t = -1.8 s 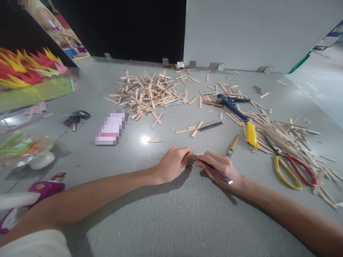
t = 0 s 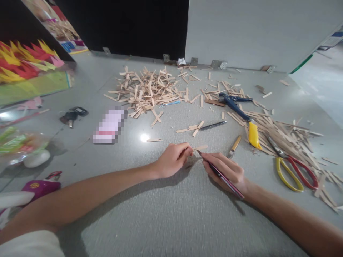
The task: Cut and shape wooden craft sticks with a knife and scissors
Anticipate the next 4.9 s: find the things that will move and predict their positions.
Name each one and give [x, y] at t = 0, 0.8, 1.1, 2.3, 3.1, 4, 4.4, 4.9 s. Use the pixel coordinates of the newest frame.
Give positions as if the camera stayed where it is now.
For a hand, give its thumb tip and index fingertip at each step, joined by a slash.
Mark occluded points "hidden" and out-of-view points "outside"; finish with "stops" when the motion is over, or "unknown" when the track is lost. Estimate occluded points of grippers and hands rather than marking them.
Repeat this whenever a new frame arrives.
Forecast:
wooden craft stick: [198, 148] [196, 150] [196, 152] [196, 152] [196, 151] [198, 146] [197, 146] [190, 136]
left hand: [193, 148]/[189, 159] [190, 150]/[185, 160] [190, 150]/[185, 161] [189, 150]/[185, 162] [190, 149]/[185, 160] [194, 149]/[188, 161] [194, 148]/[186, 162] [192, 140]/[191, 151]
right hand: [205, 162]/[198, 156] [204, 163]/[193, 158] [203, 163]/[192, 159] [202, 159]/[193, 159] [200, 161]/[190, 161] [205, 160]/[196, 151] [204, 161]/[196, 158] [207, 159]/[199, 155]

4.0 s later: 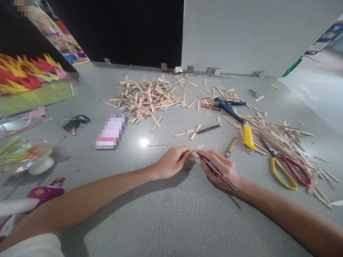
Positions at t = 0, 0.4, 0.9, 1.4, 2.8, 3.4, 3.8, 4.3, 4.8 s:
purple craft knife: [216, 171] [213, 173] [217, 172] [209, 162] [207, 160] [206, 161] [206, 162] [204, 163] [202, 164]
wooden craft stick: [196, 149] [195, 149] [187, 140] [190, 144] [192, 145] stops
left hand: [192, 151]/[186, 164] [192, 150]/[185, 164] [189, 143]/[189, 154] [193, 154]/[197, 145] [194, 149]/[193, 162] [194, 150]/[194, 163] [192, 151]/[191, 163] stops
right hand: [202, 161]/[194, 153] [202, 163]/[194, 160] [204, 161]/[196, 157] [212, 157]/[201, 145] [205, 161]/[196, 148] [204, 161]/[195, 149] [202, 162]/[193, 152] [199, 162]/[190, 155] [196, 162]/[190, 154]

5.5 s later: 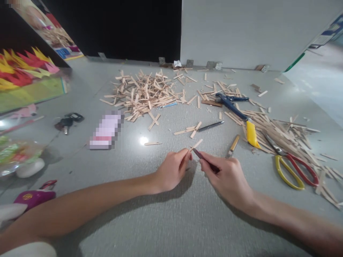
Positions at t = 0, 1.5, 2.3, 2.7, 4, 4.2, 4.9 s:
purple craft knife: [207, 162] [206, 158] [206, 156] [206, 157] [210, 152] [210, 152] [207, 154]
wooden craft stick: [195, 146] [191, 143] [192, 144] [192, 145] [189, 148] [189, 147] [190, 140]
left hand: [193, 154]/[189, 164] [189, 147]/[190, 152] [188, 146]/[187, 155] [188, 145]/[184, 156] [190, 148]/[185, 159] [189, 148]/[186, 158] [187, 146]/[189, 153]
right hand: [201, 159]/[193, 158] [201, 158]/[193, 157] [199, 156]/[192, 158] [201, 155]/[192, 151] [206, 151]/[197, 146] [205, 151]/[197, 146] [205, 153]/[194, 145]

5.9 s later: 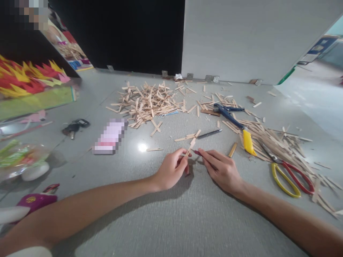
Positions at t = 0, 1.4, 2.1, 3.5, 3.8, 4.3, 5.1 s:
purple craft knife: [206, 158] [204, 160] [213, 151] [210, 155] stops
wooden craft stick: [191, 146] [192, 150] [193, 152] [192, 150] [192, 150] [193, 150] [195, 161]
right hand: [204, 158]/[194, 150] [203, 161]/[192, 151] [207, 152]/[198, 143] [205, 152]/[197, 146] stops

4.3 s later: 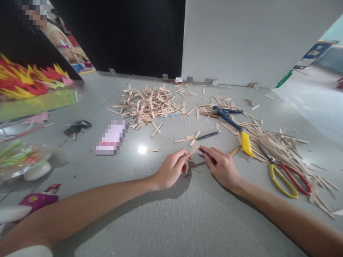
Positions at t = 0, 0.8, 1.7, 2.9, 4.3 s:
wooden craft stick: [192, 151] [194, 162] [188, 144] [191, 152] [193, 150]
left hand: [188, 157]/[190, 163] [190, 157]/[191, 162] [186, 150]/[186, 153] [187, 153]/[187, 154] [191, 152]/[189, 156]

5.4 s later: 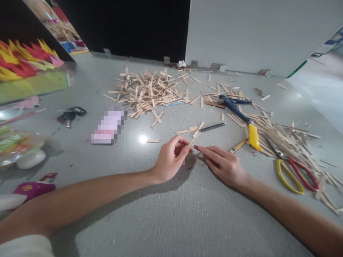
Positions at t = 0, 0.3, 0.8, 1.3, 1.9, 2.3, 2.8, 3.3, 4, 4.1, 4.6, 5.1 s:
wooden craft stick: [193, 141] [194, 140] [193, 140] [188, 142] [190, 141] [181, 131] [181, 135] [184, 137] [195, 158] [197, 162] stops
left hand: [193, 145]/[189, 148] [192, 144]/[188, 149] [190, 143]/[188, 146] [185, 146]/[186, 145] [187, 145]/[186, 145] [180, 142]/[190, 142] [190, 151]/[195, 137] [195, 156]/[198, 143] [196, 154]/[201, 140] [200, 151]/[196, 138] [211, 161]/[200, 138] [201, 171]/[207, 148]

